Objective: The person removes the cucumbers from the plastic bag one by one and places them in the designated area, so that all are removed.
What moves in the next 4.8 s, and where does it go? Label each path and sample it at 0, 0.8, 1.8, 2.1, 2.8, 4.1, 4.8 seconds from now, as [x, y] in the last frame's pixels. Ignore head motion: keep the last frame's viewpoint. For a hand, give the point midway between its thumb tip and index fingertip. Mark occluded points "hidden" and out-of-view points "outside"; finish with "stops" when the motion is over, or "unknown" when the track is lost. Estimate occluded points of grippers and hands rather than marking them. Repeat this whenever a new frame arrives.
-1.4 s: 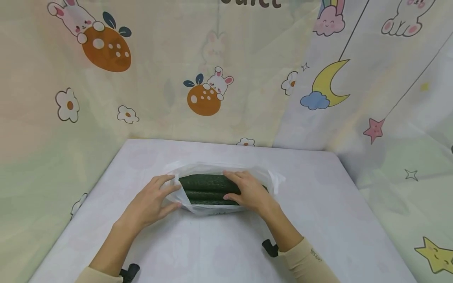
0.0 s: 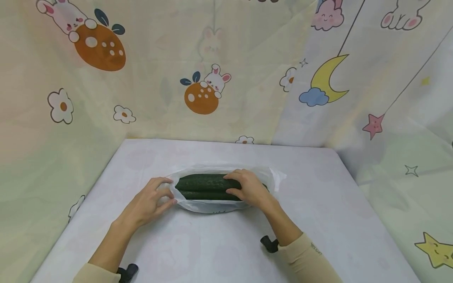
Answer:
long dark green cucumber: [217, 182] [213, 173] [216, 109] [243, 90] [282, 104] [293, 144] [297, 156]
right hand: [226, 186] [232, 178] [231, 133] [241, 119] [284, 125] [304, 154] [308, 162]

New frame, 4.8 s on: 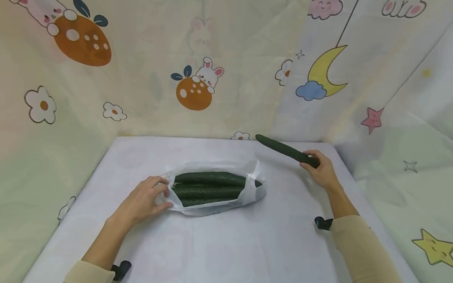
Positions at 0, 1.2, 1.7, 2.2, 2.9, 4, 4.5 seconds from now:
right hand: [305, 159] [303, 157] [306, 161] [306, 160] [300, 157] [292, 151] [286, 153]

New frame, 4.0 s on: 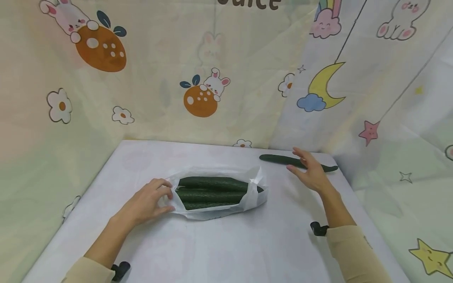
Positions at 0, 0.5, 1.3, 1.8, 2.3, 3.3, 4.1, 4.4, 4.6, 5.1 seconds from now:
right hand: [293, 158] [287, 159] [278, 162] [271, 160] [264, 156] [233, 167] [208, 182] [202, 182] [203, 182] [210, 183]

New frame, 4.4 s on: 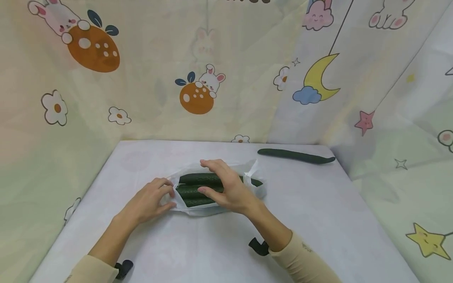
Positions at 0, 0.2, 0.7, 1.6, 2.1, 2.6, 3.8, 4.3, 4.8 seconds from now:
right hand: [201, 178] [201, 178] [208, 180] [217, 183] [220, 180] [222, 178] [223, 179] [228, 179] [231, 179]

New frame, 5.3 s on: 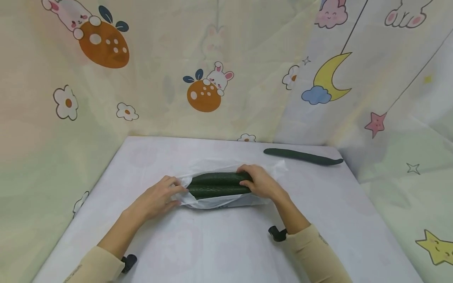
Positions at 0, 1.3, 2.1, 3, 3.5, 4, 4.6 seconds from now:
long dark green cucumber: [226, 178] [220, 176] [213, 163] [224, 156] [251, 150] [283, 145] [295, 154]
right hand: [240, 179] [237, 177] [231, 169] [246, 164] [269, 158] [297, 153] [305, 159]

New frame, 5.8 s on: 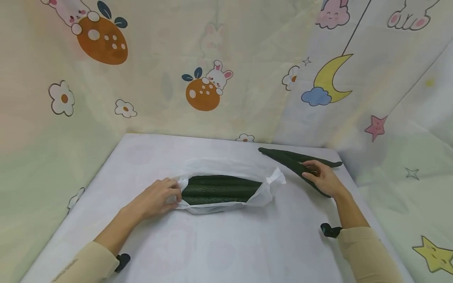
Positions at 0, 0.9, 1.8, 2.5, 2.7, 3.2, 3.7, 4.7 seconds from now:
right hand: [306, 170] [309, 169] [311, 167] [305, 161] [306, 158] [304, 154] [294, 152] [278, 149]

